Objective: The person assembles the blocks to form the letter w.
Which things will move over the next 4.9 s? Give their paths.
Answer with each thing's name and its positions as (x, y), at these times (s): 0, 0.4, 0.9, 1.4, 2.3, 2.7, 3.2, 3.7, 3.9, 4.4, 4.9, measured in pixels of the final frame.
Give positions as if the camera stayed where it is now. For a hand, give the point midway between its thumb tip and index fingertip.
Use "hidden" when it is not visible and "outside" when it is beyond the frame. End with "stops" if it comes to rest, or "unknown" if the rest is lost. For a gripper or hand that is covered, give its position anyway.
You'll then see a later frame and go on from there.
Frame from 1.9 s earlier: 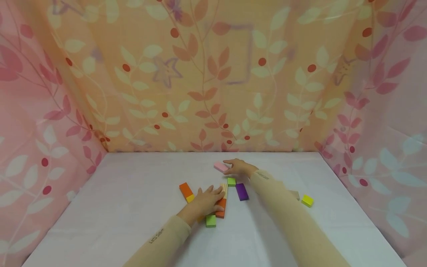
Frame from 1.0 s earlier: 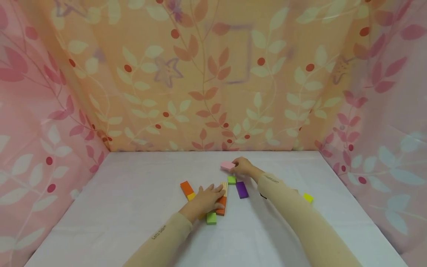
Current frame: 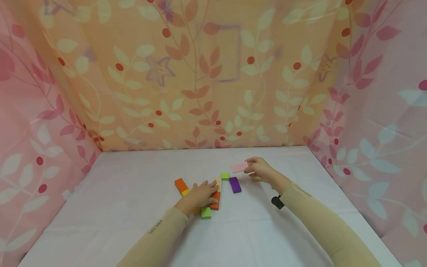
pink block: (240, 167) (244, 175) (245, 191) (243, 202) stops
small yellow square block: (296, 190) (296, 190) (296, 190) (296, 190) (296, 190) (296, 190) (296, 190) (296, 190) (297, 190) (298, 189) (283, 193)
right hand: (244, 166) (246, 171) (244, 185) (243, 199) (242, 201) (242, 200) (274, 189) (296, 189) (296, 191) (297, 191) (281, 196)

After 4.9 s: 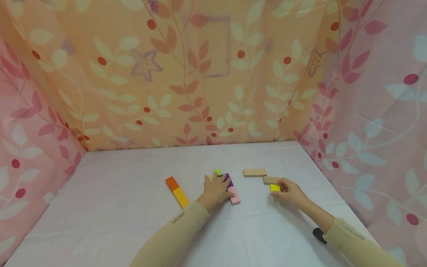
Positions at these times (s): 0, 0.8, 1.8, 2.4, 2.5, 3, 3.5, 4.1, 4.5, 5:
small yellow square block: (275, 189) (254, 204) (246, 206) stops
long plain wooden block: (254, 173) (254, 173) (254, 173) (254, 173) (254, 173) (254, 173) (254, 172) (250, 177) (255, 186) (254, 190)
right hand: (273, 191) (252, 208) (244, 208) (248, 199) (251, 192) (259, 173) (257, 173) (256, 172) (253, 176) (254, 185)

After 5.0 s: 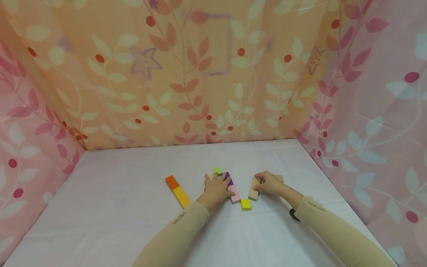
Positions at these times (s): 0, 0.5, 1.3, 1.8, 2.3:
short plain wooden block: (278, 178) (278, 178) (278, 178) (275, 178) (271, 170)
right hand: (254, 183) (253, 184) (270, 176) (277, 181) (272, 165)

